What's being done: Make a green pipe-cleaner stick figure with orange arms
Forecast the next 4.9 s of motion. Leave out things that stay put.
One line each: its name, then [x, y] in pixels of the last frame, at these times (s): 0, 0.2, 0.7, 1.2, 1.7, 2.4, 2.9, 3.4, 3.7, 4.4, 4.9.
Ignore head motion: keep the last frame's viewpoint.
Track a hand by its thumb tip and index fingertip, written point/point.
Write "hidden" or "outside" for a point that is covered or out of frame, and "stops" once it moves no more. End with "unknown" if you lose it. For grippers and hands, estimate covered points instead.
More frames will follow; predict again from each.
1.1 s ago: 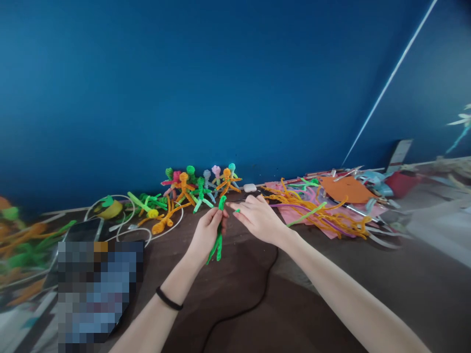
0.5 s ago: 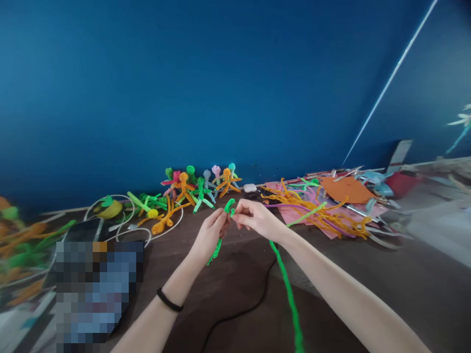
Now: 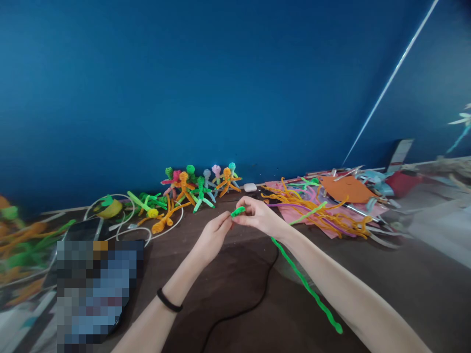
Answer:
green pipe-cleaner stick figure: [235, 214] [236, 216] [231, 216] [223, 236] [222, 235] [235, 214] [236, 214] [233, 212] [230, 243] [235, 239] [235, 207]
long green pipe cleaner: [291, 265] [291, 265] [290, 261] [288, 258] [290, 259] [293, 264] [295, 264] [292, 273] [290, 273] [321, 296] [288, 265]
left hand: [232, 219]/[235, 227] [232, 222]/[234, 232] [230, 212]/[228, 230] [230, 212]/[222, 235] [229, 217]/[229, 228] [229, 219]/[231, 219] [232, 217]/[232, 226] [235, 217]/[236, 214] [226, 214]/[225, 222] [228, 213]/[229, 216] [229, 219]/[230, 224]
right hand: [232, 220]/[238, 214] [231, 222]/[238, 217] [233, 222]/[235, 216] [233, 224]/[230, 217] [233, 218]/[236, 214] [237, 219]/[238, 214] [237, 221]/[240, 227] [238, 217]/[241, 222] [232, 224]/[235, 231] [239, 221]/[241, 232] [237, 220]/[240, 227]

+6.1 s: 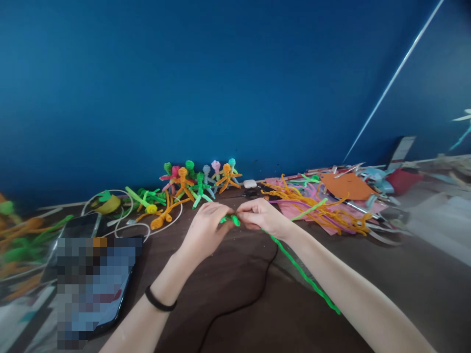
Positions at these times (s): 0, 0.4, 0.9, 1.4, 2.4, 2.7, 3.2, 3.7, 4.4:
green pipe-cleaner stick figure: [231, 219] [235, 246] [233, 231] [228, 206] [223, 241] [208, 250] [231, 235] [222, 211] [230, 217]
long green pipe cleaner: [290, 258] [308, 269] [297, 255] [295, 255] [290, 255] [286, 226] [288, 251] stops
left hand: [234, 220]/[234, 220] [236, 211]/[227, 227] [231, 217]/[232, 202] [235, 210]/[233, 218] [232, 209]/[229, 230] [231, 215]/[226, 237] [230, 219]/[240, 208] [235, 213]/[228, 232] [232, 223]/[235, 213]
right hand: [236, 217]/[240, 225] [238, 219]/[239, 228] [241, 211]/[245, 222] [238, 220]/[240, 230] [235, 219]/[241, 229] [236, 225]/[240, 236] [238, 211]/[241, 221] [235, 227]/[233, 241] [235, 214]/[238, 224]

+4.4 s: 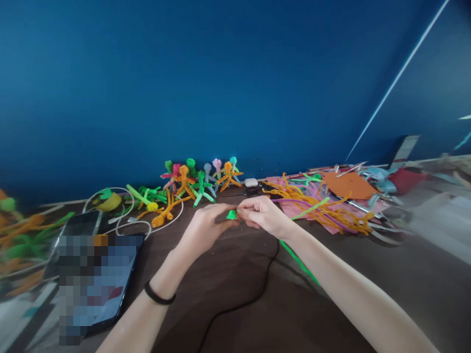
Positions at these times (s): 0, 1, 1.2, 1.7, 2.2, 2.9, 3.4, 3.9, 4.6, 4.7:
green pipe-cleaner stick figure: [231, 215] [228, 238] [229, 232] [222, 230] [230, 209] [236, 208] [236, 205] [227, 232] [232, 233] [231, 233]
long green pipe cleaner: [287, 248] hidden hidden [274, 250] [252, 222] [258, 226] [253, 222] [258, 232] [290, 216] [291, 215]
left hand: [234, 220]/[237, 211] [232, 205]/[232, 218] [236, 208]/[236, 211] [234, 206]/[235, 209] [234, 209]/[237, 217] [235, 211]/[236, 222] [235, 211]/[233, 209] [234, 211]/[231, 210] [236, 216]/[233, 212] [235, 215]/[233, 212]
right hand: [237, 212]/[239, 222] [234, 212]/[233, 218] [236, 209]/[235, 214] [234, 208]/[238, 217] [239, 205]/[237, 202] [244, 206]/[238, 206] [239, 205]/[237, 206] [238, 207]/[238, 210] stops

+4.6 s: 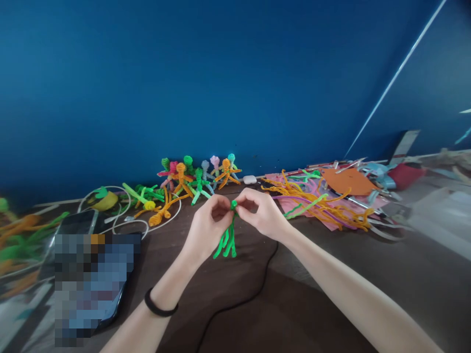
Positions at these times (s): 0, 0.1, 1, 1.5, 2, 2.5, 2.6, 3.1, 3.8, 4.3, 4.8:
green pipe-cleaner stick figure: [229, 231] [228, 231] [232, 238] [230, 239] [227, 236] [227, 233] [225, 231] [221, 234] [223, 237] [222, 237] [217, 237]
long green pipe cleaner: [288, 214] [290, 213] [314, 230] [285, 252] [290, 249] [256, 226] [284, 243] [281, 266] [285, 253] [281, 260] [275, 262]
right hand: [238, 209]/[236, 209] [238, 208]/[235, 208] [240, 216]/[238, 215] [235, 215]/[234, 213] [235, 216]/[234, 215] [240, 212]/[237, 214] [238, 213]/[235, 212] [239, 215]/[239, 218] [238, 214]/[239, 212] [238, 214]/[237, 213] [244, 199]/[247, 207]

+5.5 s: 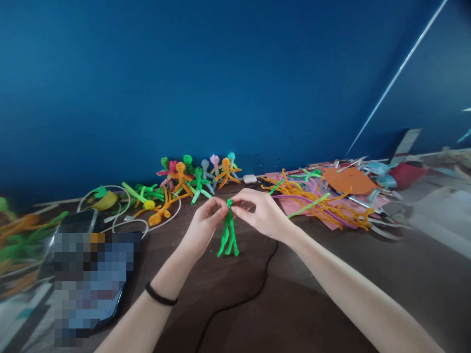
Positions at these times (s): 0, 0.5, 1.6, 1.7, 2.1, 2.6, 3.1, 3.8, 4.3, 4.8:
green pipe-cleaner stick figure: [229, 227] [232, 226] [233, 220] [233, 218] [232, 221] [232, 226] [233, 219] [237, 218] [237, 214] [235, 211]
long green pipe cleaner: [273, 189] [260, 185] [234, 178] [229, 174] [226, 175] [246, 185] [232, 181] [225, 185] [223, 180] [220, 182]
left hand: [230, 206]/[226, 211] [234, 209]/[229, 215] [232, 210]/[227, 207] [232, 210]/[227, 207] [222, 215]/[227, 211] [222, 217]/[226, 214] [227, 207]/[226, 206] [226, 208]/[226, 209] [228, 208]/[228, 209] [233, 212]/[231, 209]
right hand: [234, 209]/[228, 208] [238, 209]/[231, 211] [238, 208]/[232, 206] [238, 207]/[232, 207] [236, 209]/[232, 211] [237, 210]/[229, 210] [234, 208]/[231, 204] [237, 208]/[232, 204] [238, 210]/[235, 208] [242, 214]/[239, 213]

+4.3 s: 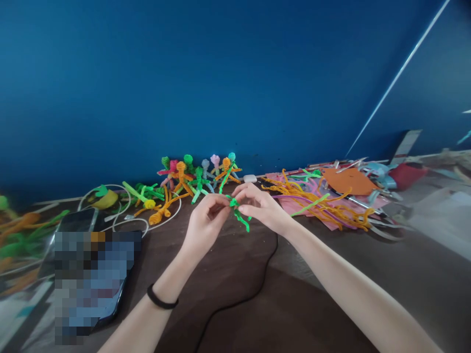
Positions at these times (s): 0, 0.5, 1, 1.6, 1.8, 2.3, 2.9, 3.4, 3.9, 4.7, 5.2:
green pipe-cleaner stick figure: [238, 214] [237, 211] [235, 215] [234, 217] [233, 219] [233, 225] [234, 232] [233, 230] [234, 225] [237, 227] [241, 240]
long green pipe cleaner: [224, 179] [221, 181] [226, 180] [204, 162] [216, 174] [209, 184] [217, 188] [207, 184] [208, 182] [201, 202] [208, 197]
left hand: [229, 208]/[229, 208] [235, 212]/[232, 209] [238, 218]/[229, 217] [235, 215]/[229, 213] [232, 212]/[230, 212] [233, 211]/[229, 217] [234, 215]/[230, 223] [235, 219]/[231, 225] [235, 218]/[231, 224] [233, 216]/[231, 222] [232, 215]/[231, 215]
right hand: [239, 210]/[236, 208] [243, 213]/[240, 212] [241, 217]/[239, 216] [240, 212]/[238, 209] [240, 215]/[238, 210] [238, 216]/[234, 214] [234, 221]/[239, 219] [235, 226]/[240, 223] [235, 219]/[239, 221] [235, 213]/[239, 220] [239, 208]/[241, 214]

